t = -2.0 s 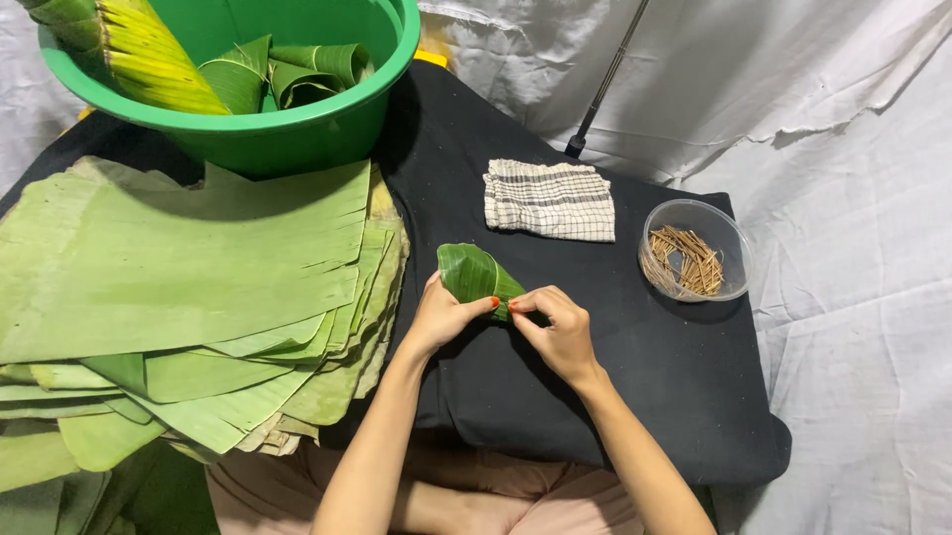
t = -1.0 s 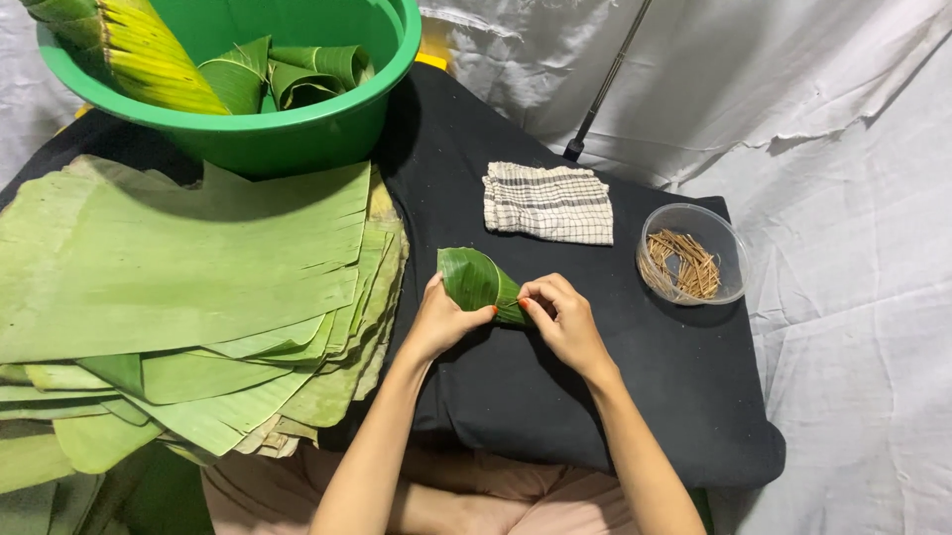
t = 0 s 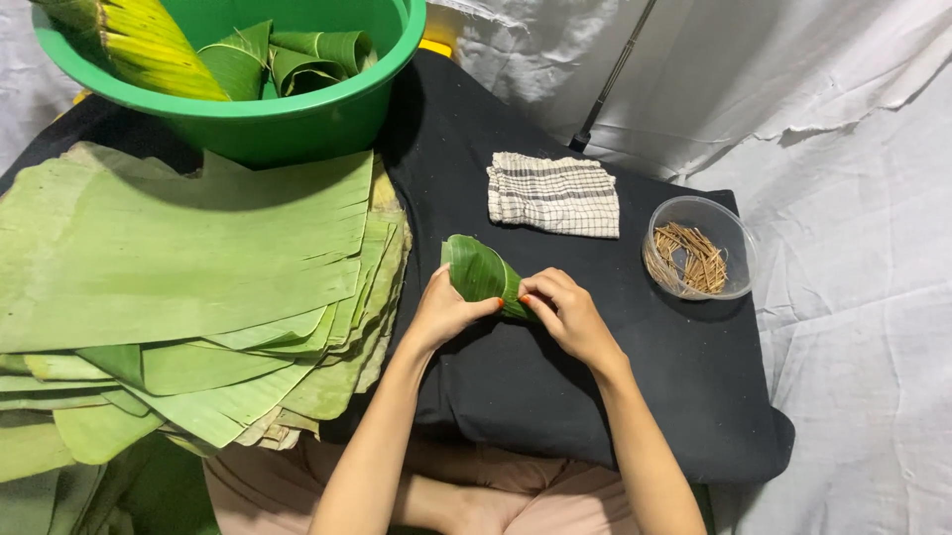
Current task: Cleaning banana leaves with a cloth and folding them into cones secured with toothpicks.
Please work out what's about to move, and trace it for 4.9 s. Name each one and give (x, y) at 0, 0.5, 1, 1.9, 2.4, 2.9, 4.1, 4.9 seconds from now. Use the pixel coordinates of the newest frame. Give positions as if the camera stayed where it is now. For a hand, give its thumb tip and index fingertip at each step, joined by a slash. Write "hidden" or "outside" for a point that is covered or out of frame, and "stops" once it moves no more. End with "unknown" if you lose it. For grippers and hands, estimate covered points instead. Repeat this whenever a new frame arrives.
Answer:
right hand: (527, 297)/(519, 296) (523, 298)/(517, 303) (521, 301)/(517, 305) (522, 304)/(518, 303) (529, 305)/(527, 302) (529, 306)/(531, 303) (526, 308)/(532, 312) (527, 305)/(531, 316)

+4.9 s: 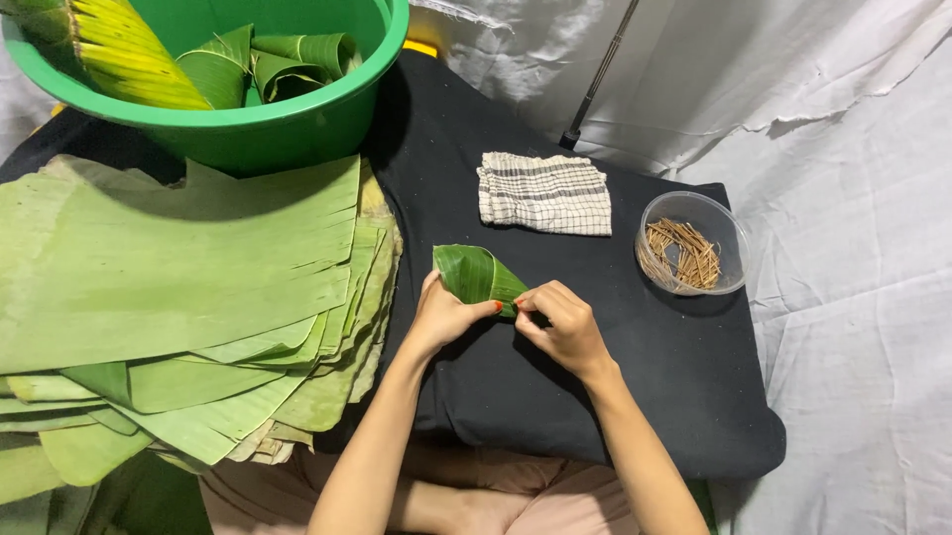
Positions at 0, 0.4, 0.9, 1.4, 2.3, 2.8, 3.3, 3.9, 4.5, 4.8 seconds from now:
right hand: (521, 302)/(525, 313) (524, 293)/(523, 310) (524, 291)/(523, 293) (527, 298)/(522, 294) (521, 297)/(514, 293) (521, 300)/(514, 296) (516, 301)/(512, 298) (524, 301)/(521, 296) (522, 298)/(518, 294) (522, 295)/(519, 287)

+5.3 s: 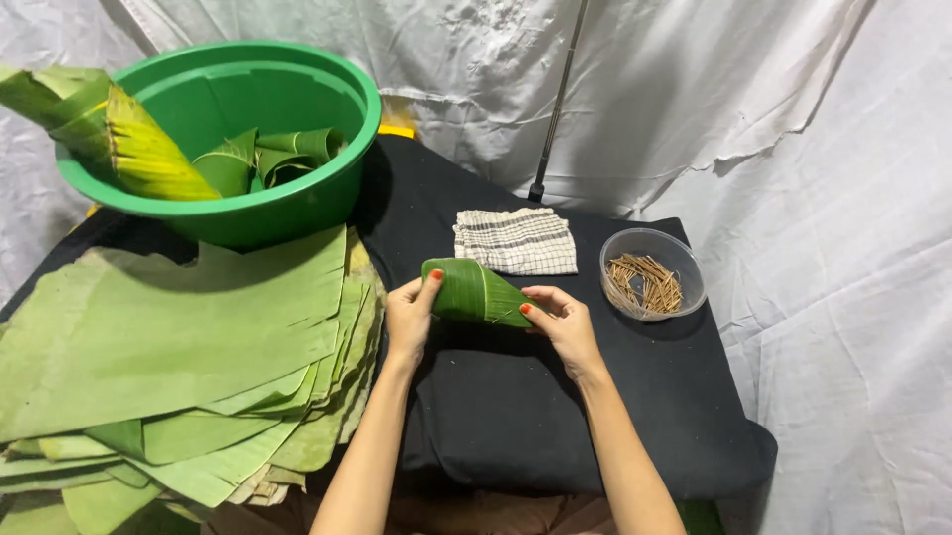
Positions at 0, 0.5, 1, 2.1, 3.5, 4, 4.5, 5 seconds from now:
wooden toothpick: (506, 315) (509, 304) hidden hidden (502, 288) (517, 283) hidden hidden
left hand: (437, 274)/(445, 291) (452, 282)/(434, 264) (418, 280)/(417, 266) (454, 299)/(416, 250) (451, 295)/(439, 265) (462, 300)/(447, 271) (439, 279)/(433, 254) (441, 293)/(432, 260)
right hand: (521, 307)/(524, 291) (530, 302)/(535, 283) (519, 317)/(521, 312) (536, 303)/(534, 286) (539, 301)/(544, 277) (559, 293)/(558, 272) (554, 298)/(553, 285) (549, 311)/(546, 304)

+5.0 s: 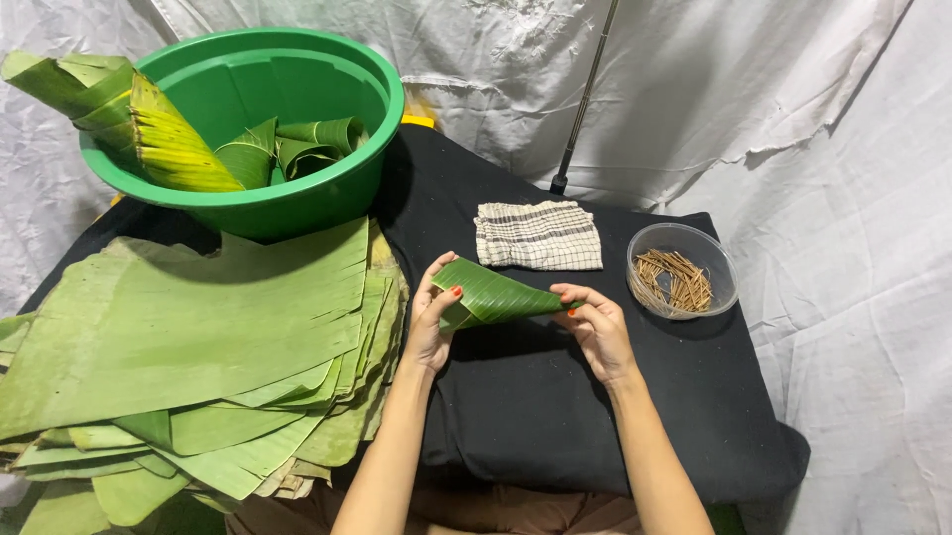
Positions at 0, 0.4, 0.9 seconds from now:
banana leaf cone: (491, 294) (474, 299) (497, 273)
left hand: (461, 290)/(450, 256) (447, 286)/(406, 243) (500, 319)/(467, 255)
right hand: (571, 309)/(567, 302) (519, 349)/(518, 311) (522, 341)/(522, 296)

